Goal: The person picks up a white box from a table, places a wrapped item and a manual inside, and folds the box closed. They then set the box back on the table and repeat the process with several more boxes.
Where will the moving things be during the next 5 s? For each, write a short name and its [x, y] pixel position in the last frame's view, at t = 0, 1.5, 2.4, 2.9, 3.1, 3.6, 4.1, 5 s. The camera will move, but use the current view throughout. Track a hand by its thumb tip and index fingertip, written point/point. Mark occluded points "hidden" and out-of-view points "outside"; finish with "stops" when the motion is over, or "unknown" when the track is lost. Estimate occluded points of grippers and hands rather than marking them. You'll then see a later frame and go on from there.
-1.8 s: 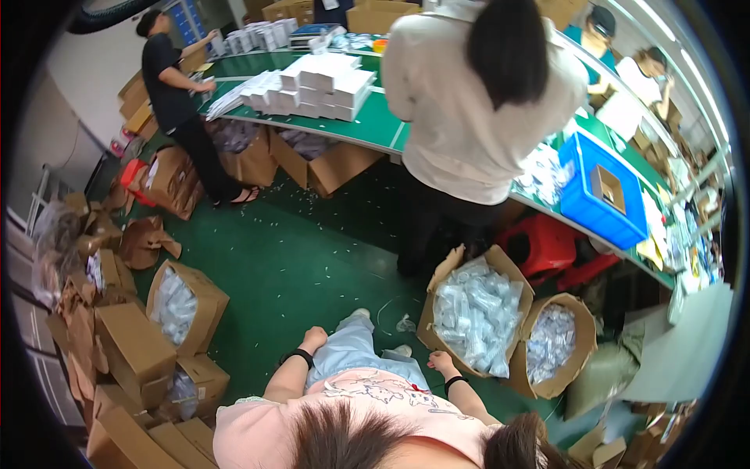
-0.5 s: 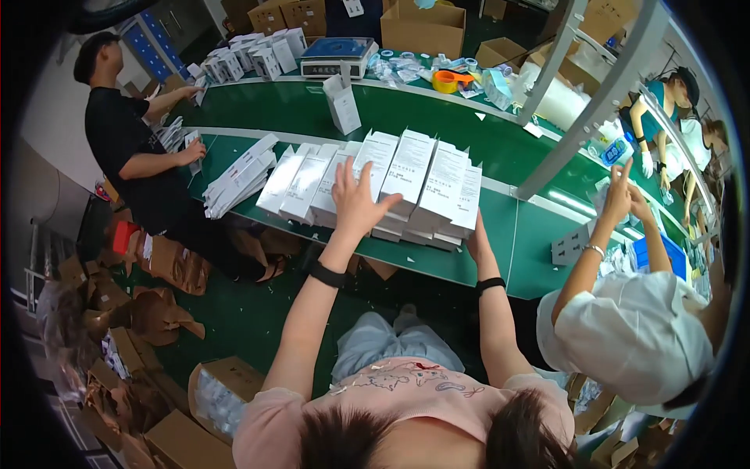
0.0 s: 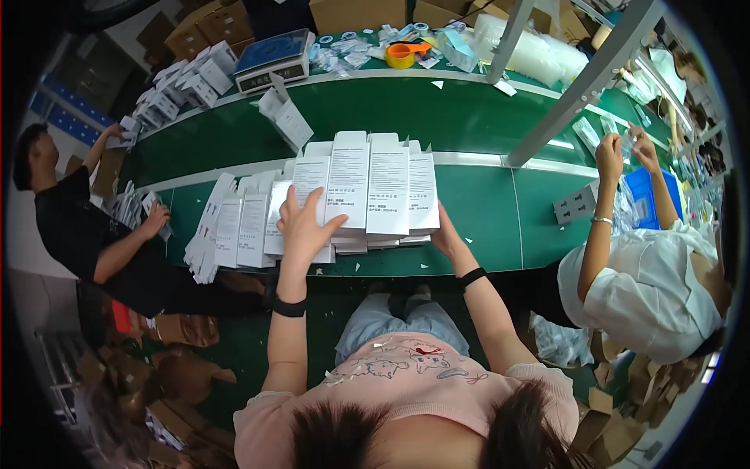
large cardboard carton of bubble-wrapped items: [560, 342] [560, 342] [565, 315] [557, 320] [559, 321] [561, 316] [556, 317] [535, 330]
stack of white boxes: [357, 193] [431, 235] stops
left hand: [342, 222]/[315, 191] [490, 270]/[497, 250] [537, 343]/[540, 340] [528, 346]/[526, 346] [529, 347]/[526, 347] [533, 342]/[531, 343] [522, 336]/[519, 337] [500, 362]/[499, 359]
right hand: [437, 197]/[421, 194] [480, 245]/[512, 230] [555, 353]/[555, 352] [540, 367]/[540, 367] [542, 369]/[542, 370] [543, 367]/[544, 367] [533, 364]/[532, 365] [556, 364]/[556, 362]

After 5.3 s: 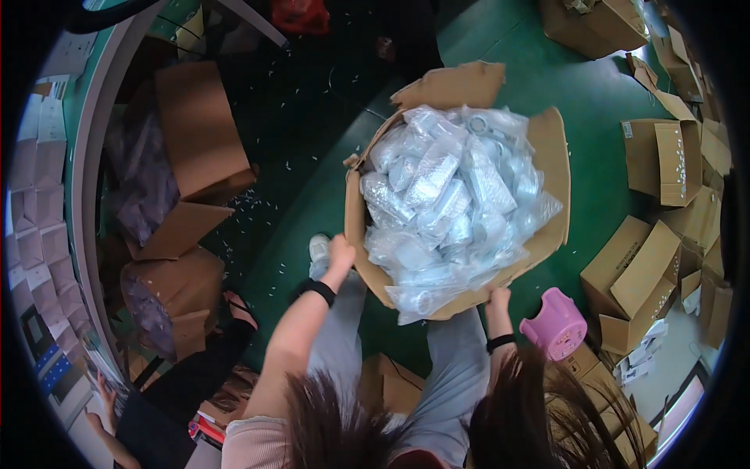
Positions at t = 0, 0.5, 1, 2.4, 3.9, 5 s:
large cardboard carton of bubble-wrapped items: [455, 202] [379, 202] [383, 205] [403, 219] stops
left hand: [348, 243]/[350, 238] [286, 163]/[287, 154] [280, 176]/[280, 166] [340, 421]/[333, 407] [397, 396]/[398, 386] [535, 345]/[529, 343]
right hand: [487, 283]/[491, 277] [345, 290]/[346, 282] [459, 281]/[463, 281] [377, 309]/[381, 295] [507, 392]/[509, 384] [636, 277]/[633, 270]

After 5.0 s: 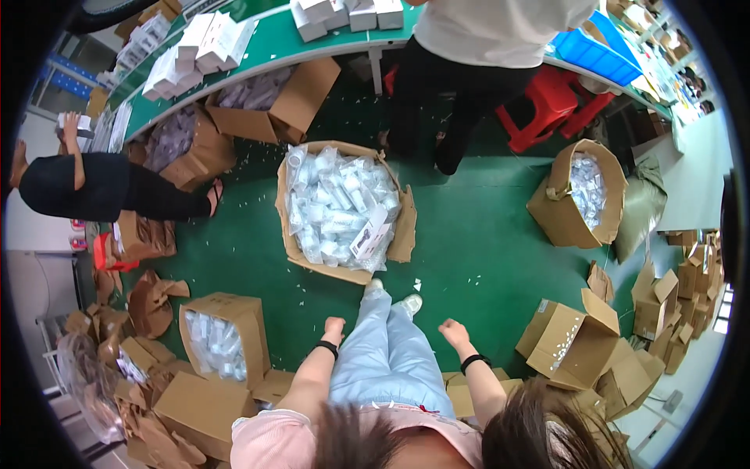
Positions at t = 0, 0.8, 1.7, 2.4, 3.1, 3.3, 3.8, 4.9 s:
large cardboard carton of bubble-wrapped items: [340, 211] [342, 202] [367, 207] [438, 224] [455, 211] [455, 211] [440, 223] [448, 230]
white product box: [370, 234] [370, 234] [370, 234] [370, 234] [433, 269] [404, 281] hidden [464, 345]
left hand: [344, 321]/[342, 318] [344, 270]/[342, 271] [375, 280]/[369, 278] [455, 291]/[453, 290] [469, 245]/[453, 231] [454, 254]/[435, 239] unknown
right hand: [442, 327]/[444, 326] [402, 239]/[414, 235] [439, 229]/[442, 231] [510, 239]/[510, 238] [462, 258]/[482, 238] [464, 277]/[474, 275] [449, 291]/[449, 292] [476, 254]/[476, 253]

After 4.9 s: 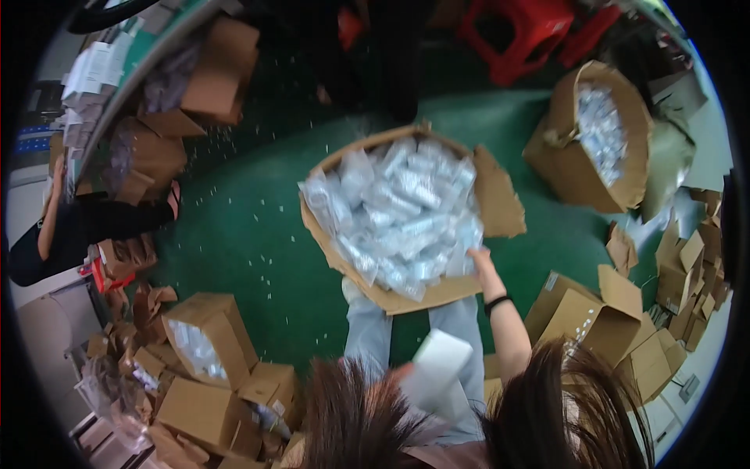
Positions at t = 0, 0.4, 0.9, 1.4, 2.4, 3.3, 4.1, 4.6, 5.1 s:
white product box: [436, 373] [400, 459] [297, 364] [202, 295] [266, 279] [365, 270] [493, 283] [534, 172] [480, 163]
bubble-wrapped item: [466, 240] [448, 358] hidden [79, 389] [189, 336] [402, 338] [582, 309] [641, 144] [566, 99]
left hand: [408, 421]/[431, 386] outside outside [151, 400]/[100, 368] [189, 378]/[156, 294] [398, 382]/[401, 309] [582, 343]/[570, 293] [650, 180]/[631, 113] [583, 126]/[552, 79]
right hand: [453, 251]/[455, 245] [479, 388]/[498, 363] unknown

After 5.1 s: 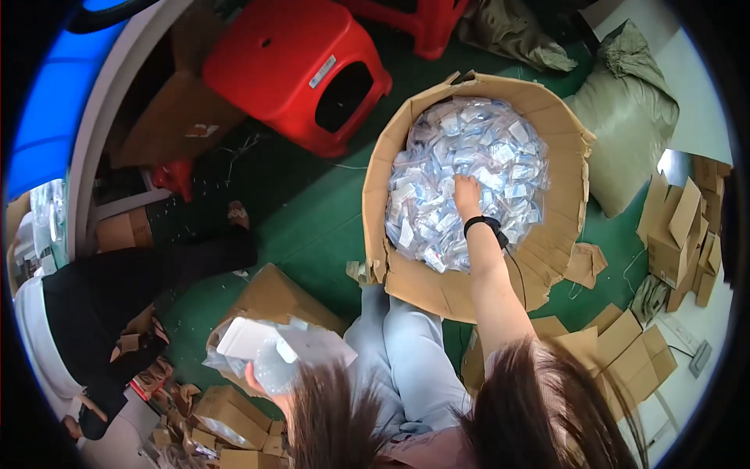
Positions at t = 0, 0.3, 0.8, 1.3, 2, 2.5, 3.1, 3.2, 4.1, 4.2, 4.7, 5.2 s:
round cardboard carton of small packets: [471, 190] [471, 190] [471, 190] [471, 190] [471, 190] [471, 190] [471, 190] [471, 190] [502, 208] [504, 199] [508, 204] [486, 210]
white product box: [287, 352] [307, 361] outside outside outside hidden hidden hidden outside outside outside outside
bubble-wrapped item: [279, 363] [311, 368] outside outside hidden hidden hidden hidden hidden hidden hidden hidden
small plastic packet with manual: hidden [474, 200] hidden outside hidden hidden hidden hidden outside outside outside outside
left hand: [317, 377]/[249, 355] [348, 389]/[273, 356] outside unknown
right hand: [455, 194]/[457, 175] [469, 215]/[480, 197] unknown

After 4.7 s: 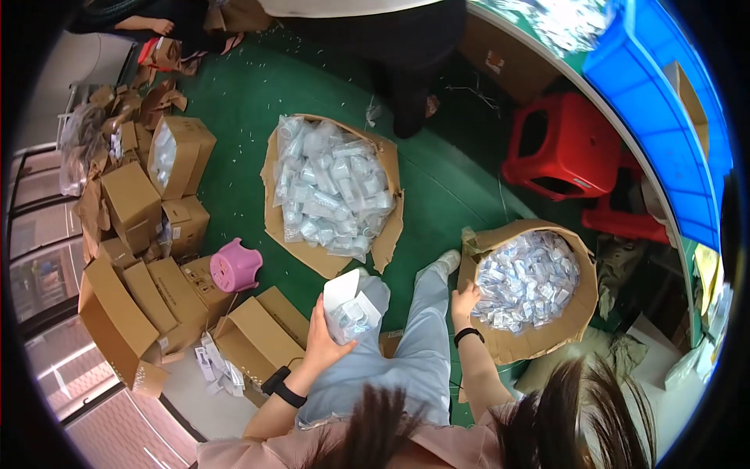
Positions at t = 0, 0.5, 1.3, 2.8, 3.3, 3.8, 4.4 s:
large cardboard carton of bubble-wrapped items: [332, 193] [332, 193] [332, 193] [302, 171] [304, 171] [313, 171] [320, 178]
white product box: [350, 311] [262, 298] [247, 306] [220, 254] [214, 241] [212, 227] [265, 258]
small plastic packet with manual: [353, 317] [266, 299] [248, 304] [224, 256] [218, 243] [213, 231] [266, 263]
left hand: [355, 341]/[320, 295] [273, 316]/[243, 285] [257, 322]/[227, 292] [228, 265]/[207, 244] [221, 253]/[199, 231] [218, 244]/[205, 212] [259, 282]/[254, 235]
right hand: [455, 294]/[470, 281] [376, 265]/[392, 269] [402, 255]/[417, 252] [308, 262]/[314, 251] [303, 246]/[302, 240] [296, 249]/[301, 240] [451, 290]/[473, 285]

